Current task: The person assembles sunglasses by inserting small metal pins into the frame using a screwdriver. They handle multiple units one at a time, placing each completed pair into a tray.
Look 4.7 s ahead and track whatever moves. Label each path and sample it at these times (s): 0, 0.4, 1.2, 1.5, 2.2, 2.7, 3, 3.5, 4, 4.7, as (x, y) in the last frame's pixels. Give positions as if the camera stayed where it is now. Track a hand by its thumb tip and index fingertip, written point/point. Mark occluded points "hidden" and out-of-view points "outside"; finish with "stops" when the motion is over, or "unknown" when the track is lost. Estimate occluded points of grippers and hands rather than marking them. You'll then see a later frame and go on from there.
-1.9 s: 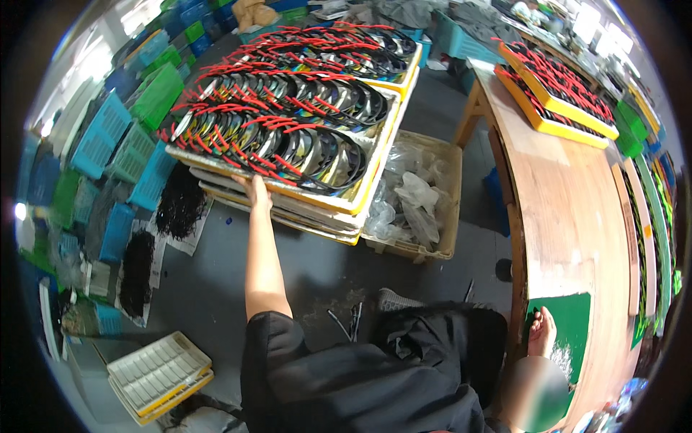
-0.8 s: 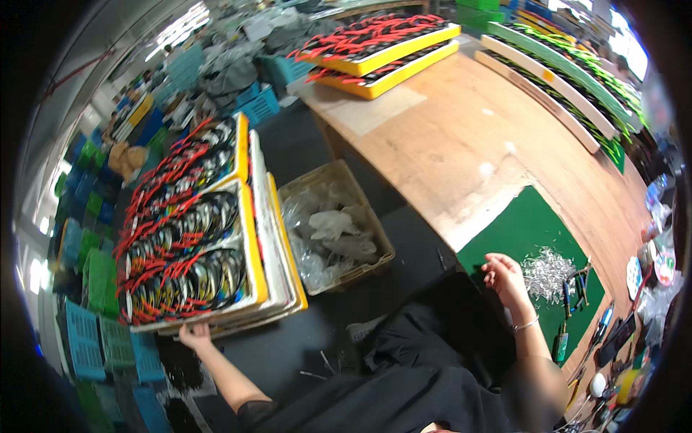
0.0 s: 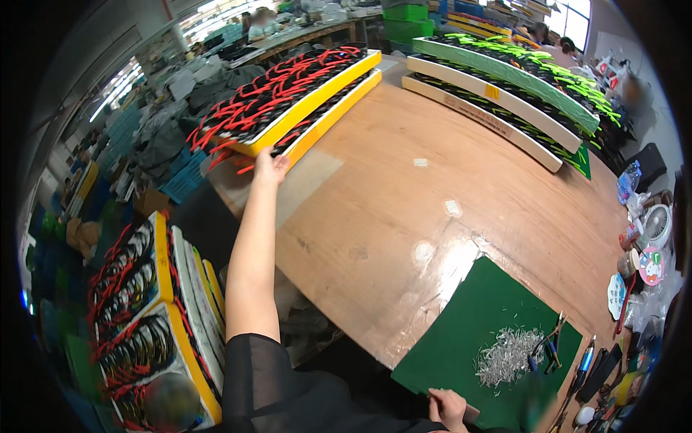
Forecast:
yellow foam tray of sunglasses: (290, 97) (292, 97) (284, 107) (285, 115) (286, 121) (284, 146) (283, 143) (276, 145) (398, 168) (474, 201)
left hand: (267, 146)/(273, 153) (254, 131)/(263, 128) (230, 147)/(241, 148) (239, 150)/(250, 152) (245, 152)/(253, 152) (232, 189)/(243, 190) (224, 197)/(236, 198) (220, 212)/(230, 205) (260, 212)/(275, 206) (323, 154)/(333, 162)
right hand: (427, 396)/(427, 391) (413, 391)/(411, 386) (409, 389)/(406, 387) (405, 391)/(402, 394) (419, 387)/(421, 377) (415, 222)/(411, 229) (370, 161)/(372, 170) (330, 134)/(332, 135) (458, 210)/(454, 206) (460, 263)/(445, 265)

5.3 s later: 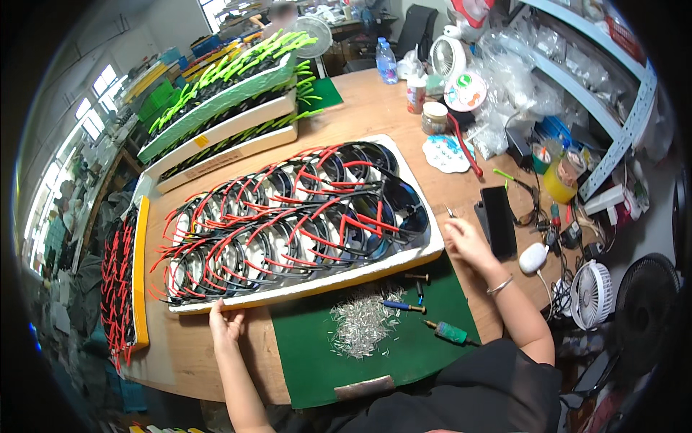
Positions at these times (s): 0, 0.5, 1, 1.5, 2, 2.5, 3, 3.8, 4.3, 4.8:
yellow foam tray of sunglasses: (297, 225) (277, 214) (272, 240) stops
black sunglasses with red tips: hidden hidden (377, 191) (376, 195) (370, 192) (315, 316) (275, 335) (243, 331) (385, 382) (428, 390)
black sunglasses with red tips: hidden hidden (354, 211) (358, 210) (356, 208) (341, 309) (290, 340) (289, 336) (286, 329) (286, 329)
left hand: (218, 299)/(223, 298) (232, 287)/(231, 286) (273, 303)/(255, 297) (276, 303)/(265, 298) (278, 303)/(271, 299) (271, 300)/(264, 295) (268, 365)/(264, 359) (269, 353)/(252, 344) (373, 412)/(351, 369) (385, 401)/(378, 381)
right hand: (442, 228)/(437, 229) (407, 207)/(404, 205) (393, 173)/(396, 168) (376, 178)/(382, 170) (379, 173)/(382, 164) (331, 239)/(327, 226) (294, 316)/(299, 301) (279, 313)/(288, 313) (401, 353)/(399, 350) (432, 329)/(429, 326)

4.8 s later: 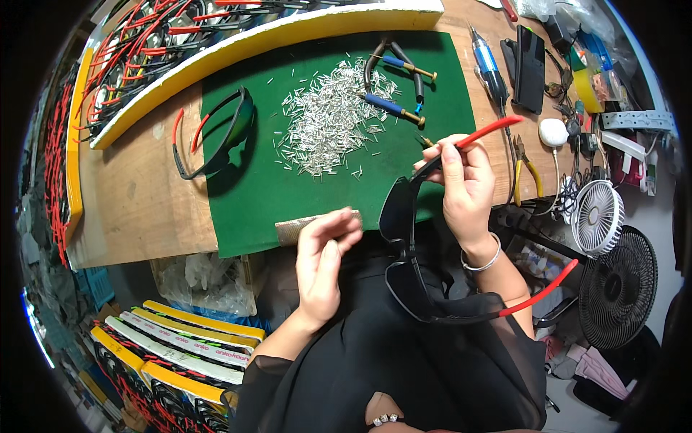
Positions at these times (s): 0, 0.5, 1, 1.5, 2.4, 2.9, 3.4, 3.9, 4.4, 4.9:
black sunglasses with red tips: (422, 249) (316, 196) (303, 217) (301, 198) (315, 214) (313, 222) (320, 229) (321, 230) (320, 231) (318, 236)
blue and brass screwdriver: (405, 66) (405, 66) (405, 66) (405, 66) (399, 63) (397, 74) (436, 248) (413, 236) (413, 232) (399, 232)
left hand: (354, 255)/(345, 219) (356, 205)/(367, 202) (358, 210)/(369, 203) (359, 209)/(374, 209) (375, 234)/(390, 241) (368, 231)/(385, 236) stops
right hand: (445, 148)/(438, 143) (398, 228)/(410, 216) (383, 262)/(381, 256) (375, 275)/(374, 259) (407, 68)/(414, 60) (408, 83)/(418, 76) (440, 255)/(435, 240) (419, 244)/(413, 232) (416, 243)/(418, 236) (412, 241)/(424, 236)

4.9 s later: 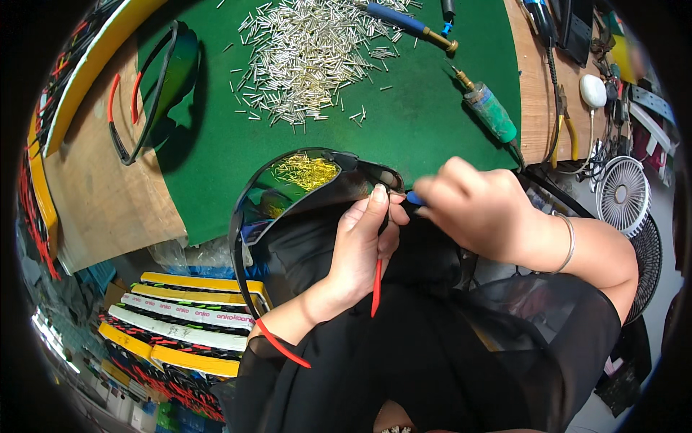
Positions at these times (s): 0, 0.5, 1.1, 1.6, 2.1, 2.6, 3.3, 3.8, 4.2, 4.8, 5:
black sunglasses with red tips: (308, 197) (313, 184) (304, 202) (299, 224) (294, 220) (299, 218) (306, 216) (312, 214) (310, 215) (313, 216) (317, 214)
blue and brass screwdriver: (417, 198) (422, 199) (433, 211) (426, 208) (413, 196) (422, 194) (414, 193) (423, 195) (419, 195) (416, 195) (427, 195)
left hand: (373, 189)/(399, 201) (375, 187)/(400, 197) (369, 194)/(392, 202) (360, 190)/(383, 204) (353, 184)/(377, 189) stops
right hand: (435, 210)/(450, 205) (429, 211)/(452, 198) (432, 218)/(448, 205) (422, 217)/(440, 201) (420, 211)/(427, 182) (417, 205)/(433, 184) (420, 206)/(433, 186) (422, 207)/(434, 186) (420, 211)/(432, 182) (422, 206)/(431, 183) (423, 205)/(433, 180)

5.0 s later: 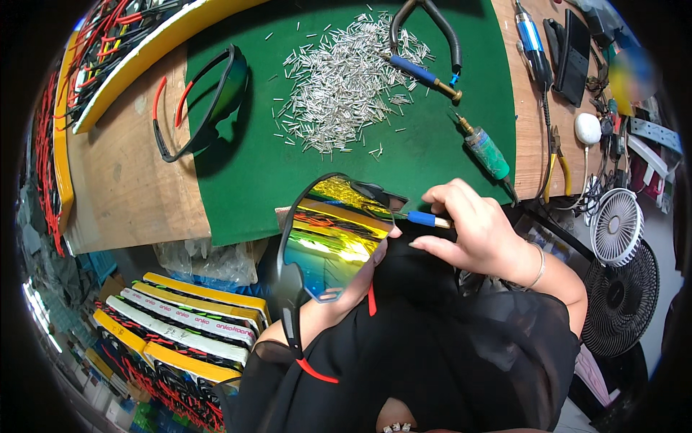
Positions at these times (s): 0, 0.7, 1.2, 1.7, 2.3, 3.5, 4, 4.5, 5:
black sunglasses with red tips: (333, 232) (335, 230) (334, 231) (342, 228) (385, 280) (385, 229) (430, 207) (409, 209) (372, 202)
blue and brass screwdriver: (428, 220) (424, 219) (428, 222) (422, 222) (433, 222) (486, 72) stops
left hand: (369, 209)/(388, 214) (371, 209)/(388, 212) (369, 208)/(387, 213) (369, 210)/(389, 213) (386, 235)/(403, 236) (389, 210)/(407, 212) (399, 232)/(410, 216) (396, 232)/(407, 221) (391, 226)/(405, 229)
right hand: (425, 230)/(435, 209) (424, 232)/(434, 213) (423, 234)/(433, 210) (423, 238)/(430, 215) (414, 252)/(415, 220) (433, 223)/(420, 164) (422, 193)/(414, 191) (419, 200)/(410, 196) (408, 200)/(410, 208)

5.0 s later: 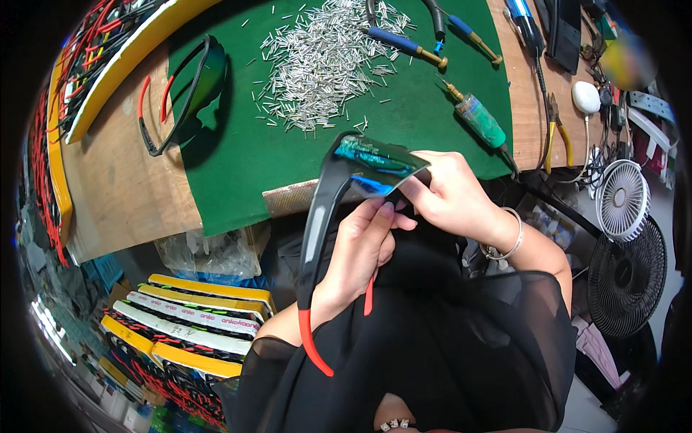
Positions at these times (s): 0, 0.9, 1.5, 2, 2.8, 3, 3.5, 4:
black sunglasses with red tips: (362, 179) (318, 190) (324, 190) (319, 184) (331, 184) (327, 182) (335, 184) (338, 184)
green electric screwdriver: (479, 120) (479, 120) (455, 134) (436, 110) (424, 98) (429, 99) (448, 223) (440, 210)
right hand: (399, 173)/(402, 182) (450, 165)/(449, 129) (445, 140)/(436, 99) (417, 124)/(402, 89) (407, 114)/(388, 80) (411, 116)/(394, 85) (448, 232)/(417, 209) (427, 215)/(426, 199)

